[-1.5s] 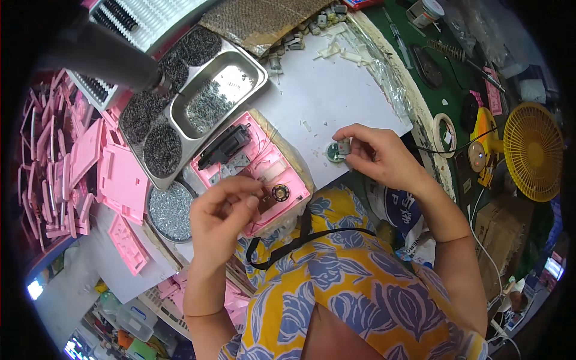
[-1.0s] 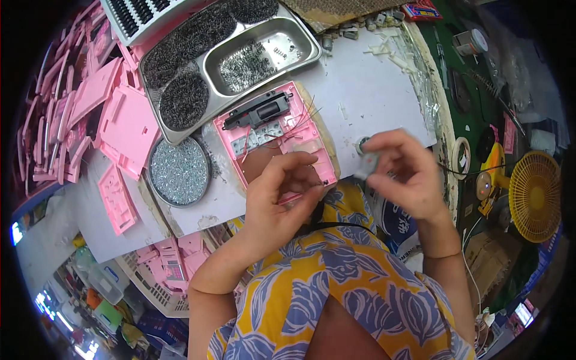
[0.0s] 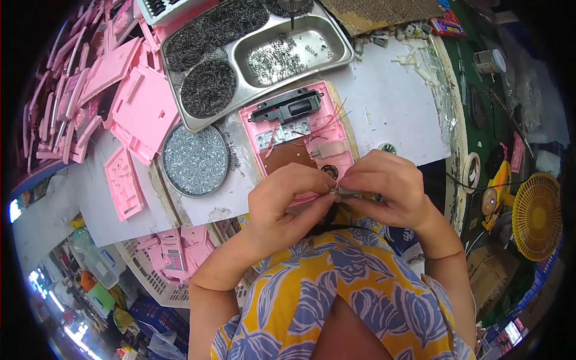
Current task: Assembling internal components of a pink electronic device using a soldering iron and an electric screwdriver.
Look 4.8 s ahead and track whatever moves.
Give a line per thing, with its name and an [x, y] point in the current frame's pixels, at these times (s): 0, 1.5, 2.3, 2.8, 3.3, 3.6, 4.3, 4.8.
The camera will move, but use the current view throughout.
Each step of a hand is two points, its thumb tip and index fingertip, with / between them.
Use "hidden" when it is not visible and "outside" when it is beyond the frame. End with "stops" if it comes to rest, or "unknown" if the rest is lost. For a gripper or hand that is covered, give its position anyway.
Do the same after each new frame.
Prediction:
small grey metal motor: [347, 191] [324, 123] stops
black-handled soldering iron: [513, 124] [513, 124] [513, 124] [513, 124] [513, 124] [513, 124] [495, 157] [404, 149]
left hand: [328, 197]/[327, 185] [274, 142]/[271, 136] [304, 145]/[303, 135] [259, 154]/[255, 145] [314, 148]/[315, 145] [314, 146]/[314, 140] [315, 134]/[311, 129] [315, 135]/[312, 130]
right hand: [347, 200]/[344, 182] [334, 128]/[329, 114] [321, 136]/[322, 127] [328, 143]/[325, 135] [350, 151]/[347, 144] [506, 147]/[506, 141] [509, 187]/[500, 152] [393, 158]/[398, 140]

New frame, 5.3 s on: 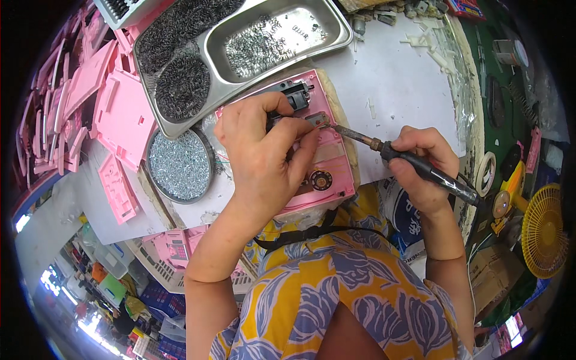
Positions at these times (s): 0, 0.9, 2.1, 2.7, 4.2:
black-handled soldering iron: [409, 160] [433, 156] [404, 153] [420, 156] [380, 146]
right hand: [386, 165]/[394, 143] [409, 166]/[422, 146] [380, 160]/[388, 140] [396, 161]/[407, 137] [366, 149]/[377, 109]

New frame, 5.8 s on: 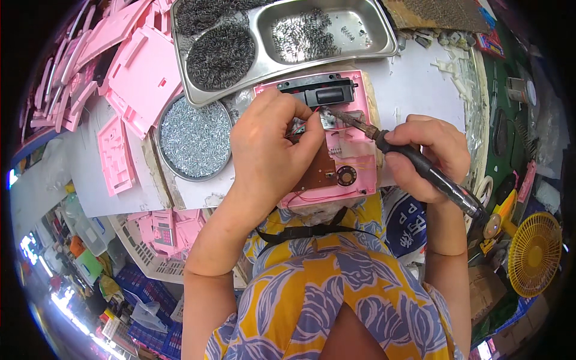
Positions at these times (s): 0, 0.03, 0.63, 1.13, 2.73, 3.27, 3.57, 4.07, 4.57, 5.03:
black-handled soldering iron: [408, 155] [407, 155] [408, 155] [404, 149] [453, 155] [378, 143] [377, 150] [378, 154] [432, 218] [427, 213]
left hand: [312, 118]/[302, 122] [312, 118]/[303, 121] [312, 117]/[302, 120] [312, 116]/[303, 120] [344, 169]/[346, 159] [341, 160]/[335, 156] [341, 162]/[333, 159] [342, 163]/[340, 155] [338, 166]/[343, 160] [337, 174]/[343, 163]
right hand: [384, 155]/[390, 136] [384, 154]/[390, 136] [383, 155]/[388, 138] [377, 152]/[382, 132] [428, 171]/[442, 143] [356, 155]/[359, 124] [361, 162]/[362, 133] [357, 169]/[366, 141] [407, 212]/[413, 200] [399, 209]/[405, 198]

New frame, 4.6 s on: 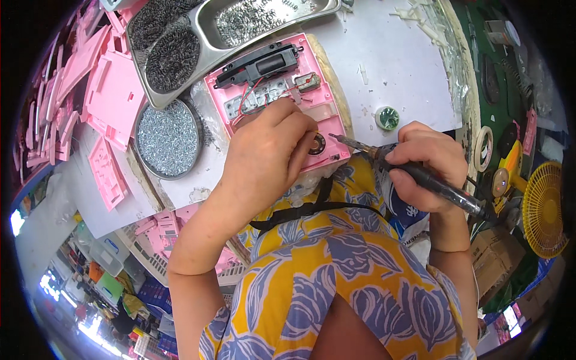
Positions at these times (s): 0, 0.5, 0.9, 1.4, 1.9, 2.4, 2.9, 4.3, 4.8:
black-handled soldering iron: [407, 169] [397, 166] [402, 163] [417, 156] [403, 164] [399, 166] [492, 167] [536, 99] [536, 99]
left hand: [306, 137]/[309, 130] [307, 145]/[308, 133] [305, 139]/[309, 130] [303, 145]/[311, 133] [305, 151]/[316, 137] [314, 156]/[314, 145] [307, 157]/[308, 147] [298, 140]/[310, 120] [278, 112]/[285, 88]
right hand: [390, 174]/[393, 157] [379, 171]/[381, 156] [388, 171]/[391, 155] [407, 168]/[411, 149] [386, 178]/[390, 163] [384, 177]/[387, 161] [501, 187]/[502, 164] [325, 152]/[327, 131] [312, 84]/[331, 84]

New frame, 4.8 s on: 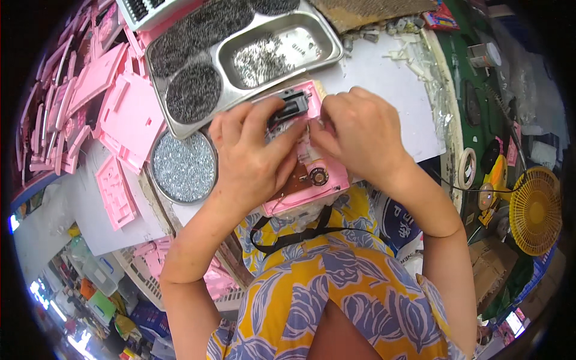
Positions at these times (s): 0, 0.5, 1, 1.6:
left hand: [288, 148]/[295, 127] [287, 151]/[299, 125] [293, 151]/[302, 129] [279, 197]/[294, 152]
right hand: [318, 124]/[333, 123] [322, 133]/[326, 127] [327, 119]/[331, 118] outside

